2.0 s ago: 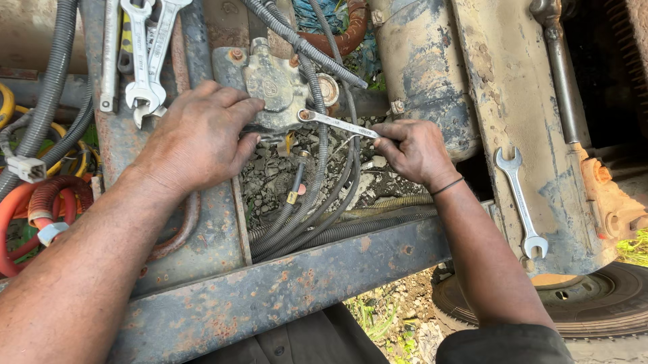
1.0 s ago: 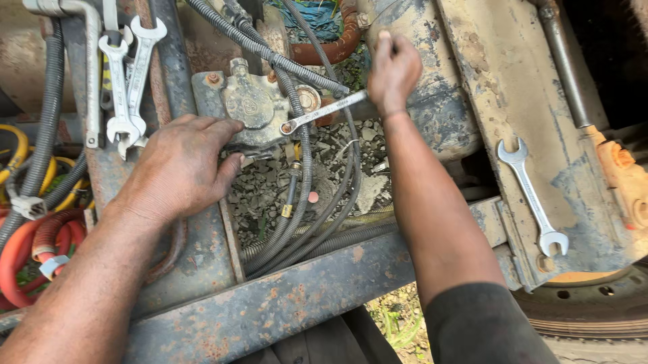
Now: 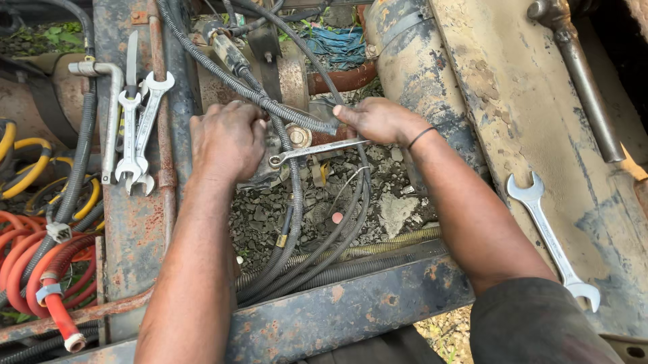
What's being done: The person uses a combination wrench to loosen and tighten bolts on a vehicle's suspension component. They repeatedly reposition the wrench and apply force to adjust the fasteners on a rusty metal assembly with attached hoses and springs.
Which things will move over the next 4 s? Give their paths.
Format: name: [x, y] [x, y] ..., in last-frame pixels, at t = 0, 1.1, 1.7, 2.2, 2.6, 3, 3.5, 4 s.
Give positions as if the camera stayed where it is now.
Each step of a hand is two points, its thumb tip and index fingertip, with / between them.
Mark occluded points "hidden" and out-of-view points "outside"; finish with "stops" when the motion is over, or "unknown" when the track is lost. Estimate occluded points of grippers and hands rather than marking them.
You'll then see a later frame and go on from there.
silver combination wrench: [320, 150] [302, 130] [299, 129] [296, 129] [304, 124] [308, 114] [301, 106] [301, 124]
left hand: [262, 121]/[260, 112] [249, 126]/[253, 89] [253, 131]/[258, 96] [252, 133]/[256, 107] [258, 134]/[259, 114] [250, 134]/[255, 99] [253, 129]/[253, 98] [257, 124]/[254, 108]
right hand: [332, 110]/[351, 139] [325, 146]/[339, 162] [321, 148]/[334, 151] [316, 138]/[327, 141] [340, 116]/[350, 133] [373, 77]/[361, 89] [330, 83]/[342, 103] [332, 130]/[348, 150]

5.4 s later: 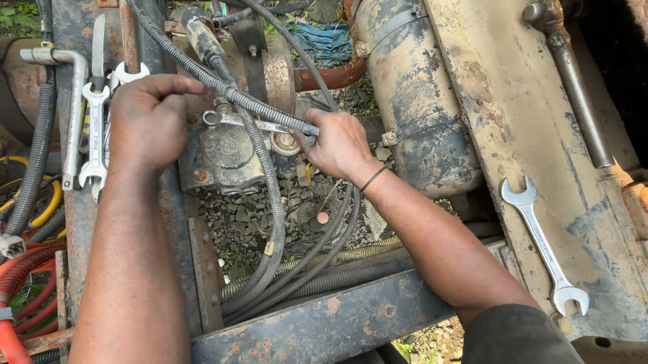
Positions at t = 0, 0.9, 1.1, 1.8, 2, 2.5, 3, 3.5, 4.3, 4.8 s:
silver combination wrench: [257, 123] [235, 134] [234, 133] [247, 123] [248, 132] [259, 115] [243, 90] [263, 95] [298, 177] [292, 111]
left hand: [178, 103]/[196, 85] [180, 114]/[193, 107] [181, 112]/[194, 107] [182, 109]/[187, 100] [182, 104]/[184, 103] [190, 115]/[190, 109] [201, 136]/[200, 133] [213, 136]/[212, 135] [227, 149]/[227, 142] [235, 145]/[229, 144]
right hand: [294, 132]/[305, 121] [285, 152]/[290, 144] [283, 146]/[291, 141] [308, 123]/[310, 105] [317, 105]/[317, 96] [352, 77]/[346, 78] outside [282, 34]/[278, 42] [354, 198]/[351, 188] [338, 65]/[339, 58]

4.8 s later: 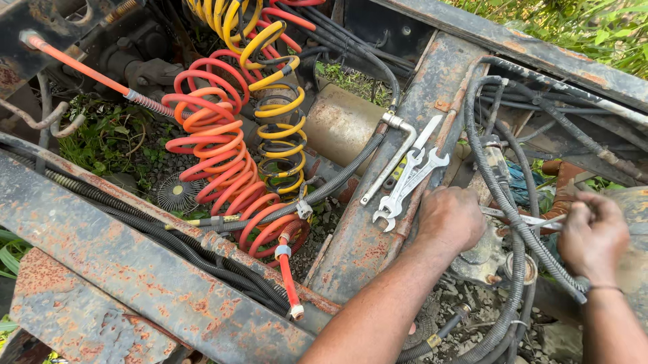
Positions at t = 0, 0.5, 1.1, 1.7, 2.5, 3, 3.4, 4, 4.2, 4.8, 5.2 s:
silver combination wrench: [521, 218] [514, 198] [518, 214] [522, 229] [517, 208] [519, 201] [508, 180] [480, 254] [488, 252] [504, 189] [499, 237]
left hand: [479, 218]/[466, 210] [473, 213]/[466, 205] [477, 216]/[466, 212] [474, 217]/[468, 214] [475, 224]/[467, 218] [471, 219]/[466, 214] [473, 218]/[462, 209] [460, 197]/[472, 195] [461, 195]/[471, 195] [460, 194]/[463, 189] [463, 197]/[470, 195]
right hand: [579, 210]/[580, 204] [556, 167]/[550, 167] [566, 261]/[570, 251] [559, 220]/[555, 226] [566, 185]/[563, 187] [566, 192]/[561, 187] [543, 157]/[536, 154] [510, 307]/[510, 309] [513, 307]/[514, 307] [558, 178]/[546, 172] [549, 281]/[536, 277]

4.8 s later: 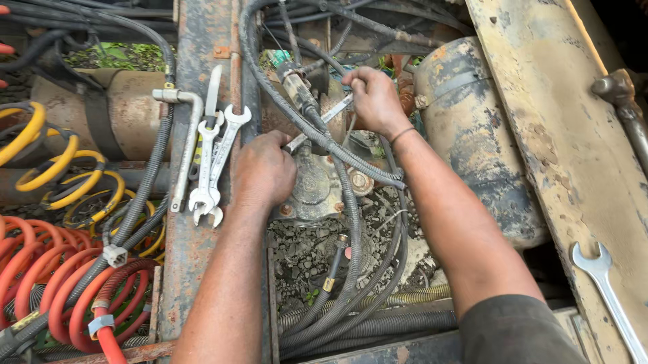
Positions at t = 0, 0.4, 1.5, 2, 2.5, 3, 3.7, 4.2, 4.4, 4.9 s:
silver combination wrench: [321, 121] [342, 166] [342, 206] [335, 124] [368, 166] [360, 201] [338, 118] [347, 127] [347, 127] [376, 160]
left hand: [280, 153]/[286, 144] [285, 154]/[294, 145] [293, 161]/[293, 158] [302, 162]/[298, 159] [302, 159]/[308, 155] [306, 166]/[308, 165] [313, 167]/[306, 163] [313, 176]/[309, 177] [311, 174]/[308, 163] [312, 171]/[320, 157]
right hand: [358, 84]/[349, 84] [399, 176]/[392, 177] [384, 239]/[378, 218] [364, 97]/[358, 95] [422, 175]/[419, 176] [399, 238]/[401, 228] [359, 91]/[350, 83] [371, 99]/[367, 93] [371, 101]/[367, 95] [409, 143]/[406, 140]

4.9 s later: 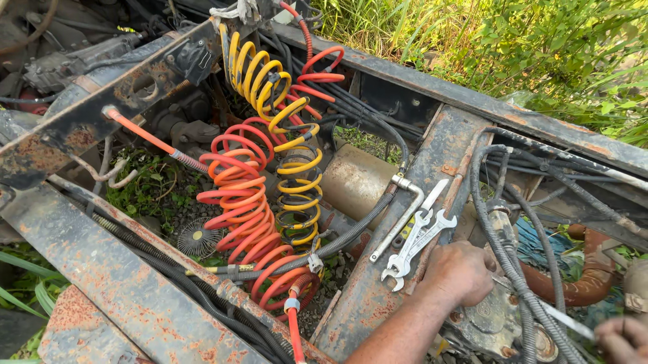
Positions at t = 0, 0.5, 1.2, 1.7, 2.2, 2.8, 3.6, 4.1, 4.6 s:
silver combination wrench: [542, 305] [492, 332] [523, 308] [534, 265] [501, 328] [535, 271] [552, 275] [526, 335] [521, 333]
left hand: [484, 278]/[495, 270] [482, 276]/[487, 272] [484, 273]/[488, 265] [486, 267]/[489, 263] [484, 270]/[485, 268] [488, 273]/[486, 269] [494, 269]/[498, 263] [489, 267]/[493, 271] [485, 265]/[481, 263]
right hand: [583, 311]/[579, 305] [566, 361]/[562, 356] [581, 342]/[584, 332] [582, 266]/[579, 258] outside [581, 276]/[575, 267] [614, 282]/[611, 284] outside outside

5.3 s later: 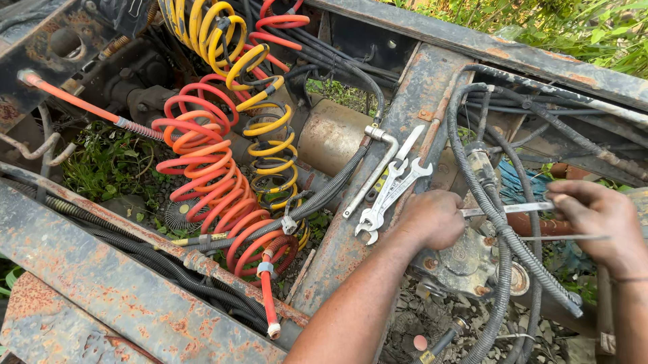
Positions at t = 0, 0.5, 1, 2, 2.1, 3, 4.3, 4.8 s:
silver combination wrench: [507, 209] [480, 257] [486, 194] [484, 198] [478, 187] [483, 216] [471, 185] [477, 230]
left hand: [455, 219]/[459, 211] [445, 207]/[439, 210] [440, 195]/[443, 196] [437, 196]/[444, 194] [438, 198]/[443, 193] [436, 206]/[439, 206] [439, 202]/[435, 197] [441, 190]/[445, 193]
right hand: [558, 200]/[552, 190] [512, 305]/[521, 297] [535, 187]/[531, 182] [531, 189]/[525, 187] [524, 165]/[515, 159] [533, 219]/[529, 215] [514, 157]/[504, 150] [535, 276]/[530, 267]

